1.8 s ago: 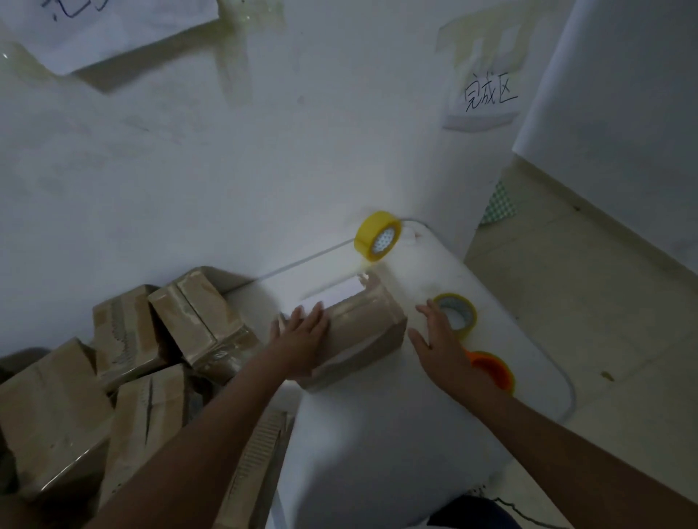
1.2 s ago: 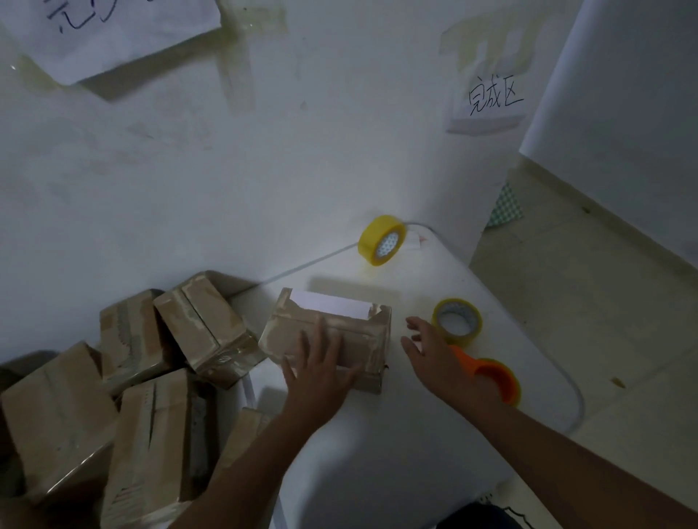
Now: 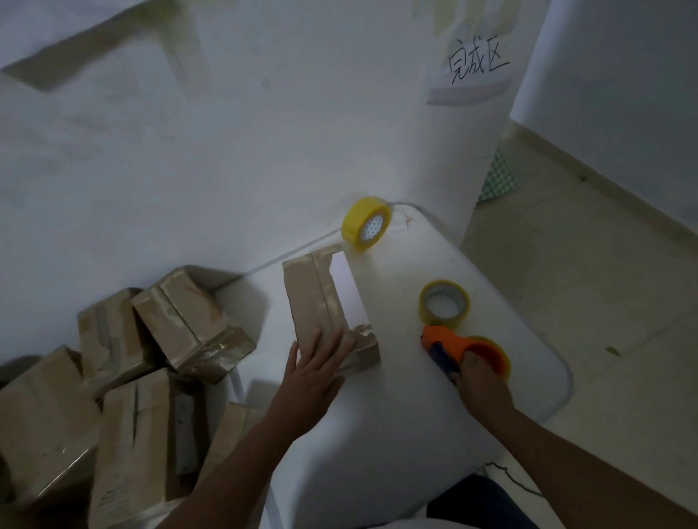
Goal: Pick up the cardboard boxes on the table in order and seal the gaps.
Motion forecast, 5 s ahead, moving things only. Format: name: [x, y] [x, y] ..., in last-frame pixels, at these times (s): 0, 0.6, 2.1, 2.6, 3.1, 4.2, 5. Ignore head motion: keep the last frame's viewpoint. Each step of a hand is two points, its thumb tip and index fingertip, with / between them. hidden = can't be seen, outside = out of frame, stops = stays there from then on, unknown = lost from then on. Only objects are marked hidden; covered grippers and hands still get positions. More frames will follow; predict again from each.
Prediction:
orange and blue tape dispenser: [467, 354] [420, 338] [427, 327] [433, 318] [429, 304] [399, 349] [402, 352]
left hand: [341, 380]/[348, 339] [355, 310]/[367, 316] [287, 333]/[291, 331] [279, 339]/[286, 338] [297, 347]/[300, 355] [292, 332]/[280, 336] [346, 319]/[341, 291]
right hand: [453, 370]/[463, 368] [439, 326]/[437, 337] [419, 304]/[426, 312] [420, 303]/[429, 308] [414, 288]/[441, 289] [390, 331]/[421, 343] [395, 335]/[427, 349]

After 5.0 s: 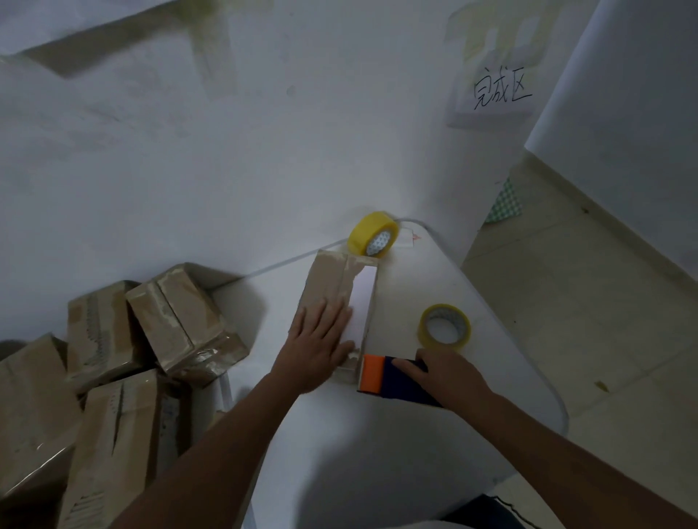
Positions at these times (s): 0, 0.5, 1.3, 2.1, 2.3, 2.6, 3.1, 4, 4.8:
cardboard box with white label: [338, 313] [339, 312] [326, 315] [322, 321] [324, 326] stops
orange and blue tape dispenser: [404, 378] [406, 383] [423, 377] [432, 379] [438, 383] [445, 384] stops
left hand: [347, 337]/[344, 306] [348, 341]/[345, 308] [356, 354]/[356, 320] [358, 359]/[357, 325] [340, 352]/[343, 321] [337, 358]/[343, 326] [352, 367]/[343, 330] [354, 379]/[342, 335] [350, 379]/[340, 336]
right hand: [396, 358]/[427, 377] [412, 362]/[437, 380] [424, 361]/[439, 355] [436, 398]/[437, 369] [408, 367]/[408, 359] [384, 347]/[373, 352] [385, 358]/[382, 361] [371, 351]/[370, 355] [391, 401]/[376, 387]

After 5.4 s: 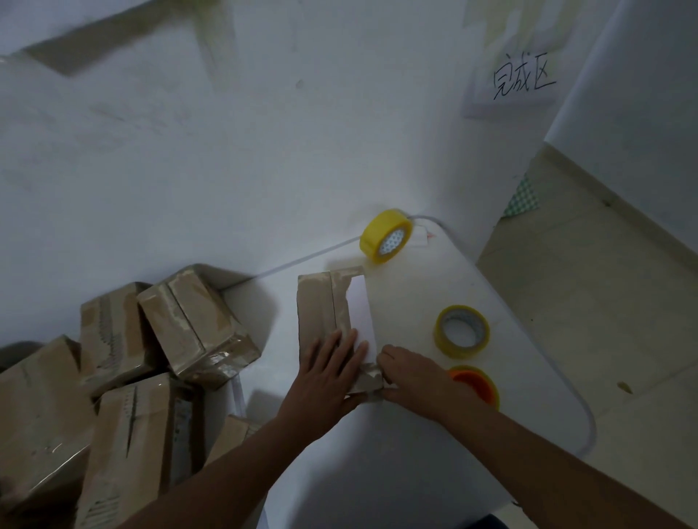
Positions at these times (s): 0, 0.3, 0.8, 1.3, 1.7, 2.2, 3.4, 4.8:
cardboard box with white label: [338, 330] [340, 333] [336, 339] [342, 341] [341, 341] [343, 341] [325, 328] [292, 265]
left hand: [366, 394]/[360, 345] [367, 399]/[362, 348] [273, 381]/[285, 379] [287, 396]/[292, 394] [298, 389]/[303, 388] [305, 382]/[300, 380] [278, 379]/[280, 330] [267, 306]/[277, 271]
right hand: [374, 388]/[381, 368] [370, 395]/[385, 376] [329, 391]/[330, 347] [324, 401]/[337, 351] [322, 400]/[336, 351] [324, 400]/[336, 351] [322, 350]/[333, 318] [348, 276]/[356, 262]

